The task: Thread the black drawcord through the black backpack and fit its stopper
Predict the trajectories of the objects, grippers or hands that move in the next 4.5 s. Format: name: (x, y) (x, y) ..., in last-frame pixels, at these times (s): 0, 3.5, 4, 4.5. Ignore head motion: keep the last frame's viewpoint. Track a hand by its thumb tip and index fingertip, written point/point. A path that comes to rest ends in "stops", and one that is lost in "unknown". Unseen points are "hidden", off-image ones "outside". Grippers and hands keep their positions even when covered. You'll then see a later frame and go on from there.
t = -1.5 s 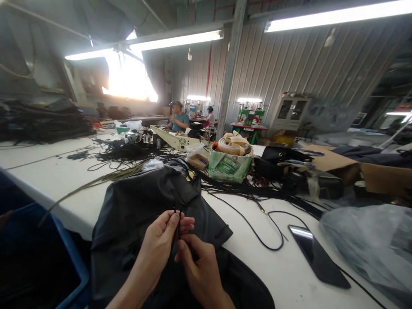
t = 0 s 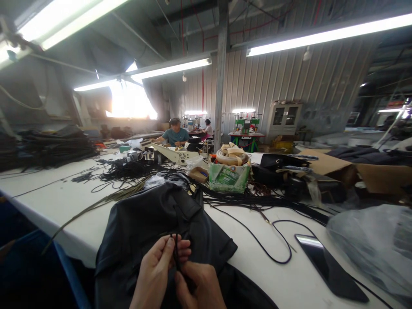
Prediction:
black drawcord: (176, 253) hidden hidden (191, 247)
right hand: (178, 280)/(186, 290) (168, 183)/(171, 182) (167, 172)/(169, 171) (198, 231)/(198, 224)

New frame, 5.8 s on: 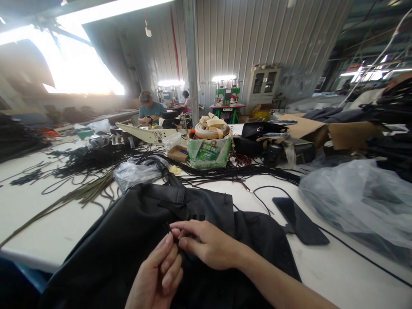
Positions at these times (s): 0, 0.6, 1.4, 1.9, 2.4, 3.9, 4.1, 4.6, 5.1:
black drawcord: (175, 238) (222, 223) (193, 230) (194, 229) (195, 225) (195, 223) (195, 222) (200, 233) (198, 231)
small black cord stopper: (175, 239) (174, 248) (179, 244) (185, 246) (188, 241) (179, 238) (180, 239) (183, 236) (188, 232)
left hand: (174, 235)/(175, 244) (170, 250)/(172, 230) (186, 241)/(172, 216) (181, 249)/(183, 232) (192, 245)/(188, 230) (179, 240)/(181, 235) (180, 240)/(182, 236) (178, 237)/(180, 255) (186, 235)/(189, 245)
right hand: (178, 244)/(168, 232) (222, 206)/(215, 217) (180, 237)/(190, 246) (187, 233)/(196, 246) (185, 230)/(200, 241) (192, 227)/(181, 229) (191, 228)/(181, 231) (192, 233)/(179, 230) (194, 230)/(181, 228)

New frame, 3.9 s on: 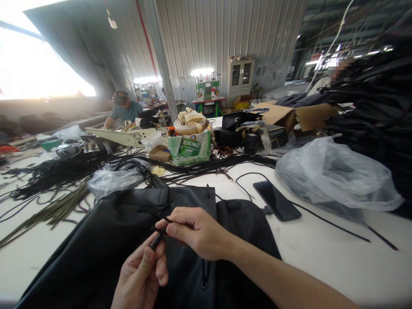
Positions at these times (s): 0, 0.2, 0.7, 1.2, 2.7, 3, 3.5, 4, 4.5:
black drawcord: (169, 222) (170, 222) (177, 231) (175, 230) (171, 240) stops
small black cord stopper: (156, 241) (158, 241) (159, 238) (164, 233) (153, 237) (156, 236) (157, 238) (161, 238) (163, 236)
left hand: (155, 244)/(161, 237) (156, 243)/(162, 238) (152, 240)/(159, 258) (161, 237)/(168, 246) (156, 240)/(157, 230) (160, 241)/(156, 230) (163, 242)/(154, 231) (164, 243)/(159, 230) (167, 244)/(160, 227)
right hand: (163, 228)/(156, 231) (163, 229)/(156, 233) (168, 233)/(153, 233) (171, 229)/(155, 230) (171, 227)/(160, 227) (167, 232)/(165, 233) (169, 234)/(169, 238) (164, 235)/(169, 240) (165, 233)/(170, 240)

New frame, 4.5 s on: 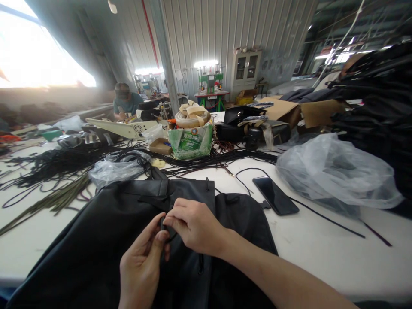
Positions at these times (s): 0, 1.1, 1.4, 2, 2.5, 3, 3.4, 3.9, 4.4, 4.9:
black drawcord: (169, 232) (171, 229) (170, 227) (170, 228) (166, 219) (164, 225) (168, 229) (170, 230) (169, 230) (166, 230)
small black cord stopper: (162, 225) (164, 221) (163, 226) (162, 226) (154, 222) (155, 230) (163, 230) stops
left hand: (166, 232)/(160, 217) (150, 229)/(157, 219) (167, 236)/(159, 215) (168, 235)/(157, 218) (157, 229)/(153, 216) (151, 233)/(155, 223) (164, 237)/(164, 220) (169, 237)/(167, 222) (168, 239)/(166, 223) (168, 238)/(163, 221)
right hand: (164, 222)/(169, 229) (169, 214)/(170, 225) (166, 221)/(172, 233) (164, 221)/(168, 230) (171, 241)/(164, 234) (170, 227)/(163, 236) (169, 228)/(166, 228) (169, 227)/(167, 229) (169, 228)/(163, 227) (168, 229)/(165, 231)

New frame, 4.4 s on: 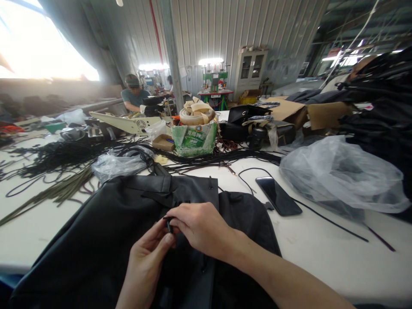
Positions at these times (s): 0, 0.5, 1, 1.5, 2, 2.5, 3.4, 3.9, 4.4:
black drawcord: (173, 225) (170, 225) (170, 226) (163, 224) (163, 226) (161, 227) stops
small black cord stopper: (169, 227) (167, 226) (166, 227) (154, 228) (155, 228) (152, 228) (155, 229) stops
left hand: (172, 234)/(169, 218) (172, 233)/(167, 216) (171, 233)/(163, 219) (155, 231)/(157, 221) (154, 231)/(158, 221) (153, 231)/(154, 222) (157, 232)/(154, 222) stops
right hand: (173, 223)/(167, 221) (172, 223)/(169, 226) (171, 225)/(170, 228) (168, 226)/(167, 226) (168, 226)/(166, 228) (166, 231)/(167, 231) (164, 235)/(166, 234) (162, 236)/(166, 239) (163, 235)/(166, 238)

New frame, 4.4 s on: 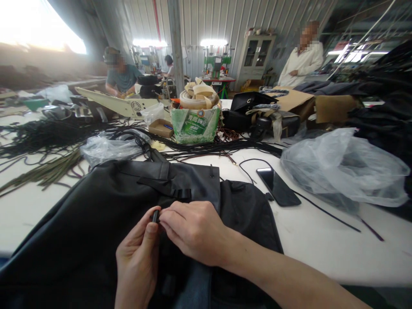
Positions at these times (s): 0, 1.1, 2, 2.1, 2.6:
black drawcord: (160, 217) (160, 219) (161, 219) (161, 219) (148, 217)
left hand: (158, 221)/(153, 210) (159, 223)/(154, 211) (162, 223)/(158, 212) (162, 224)/(157, 209) (148, 225)/(156, 232)

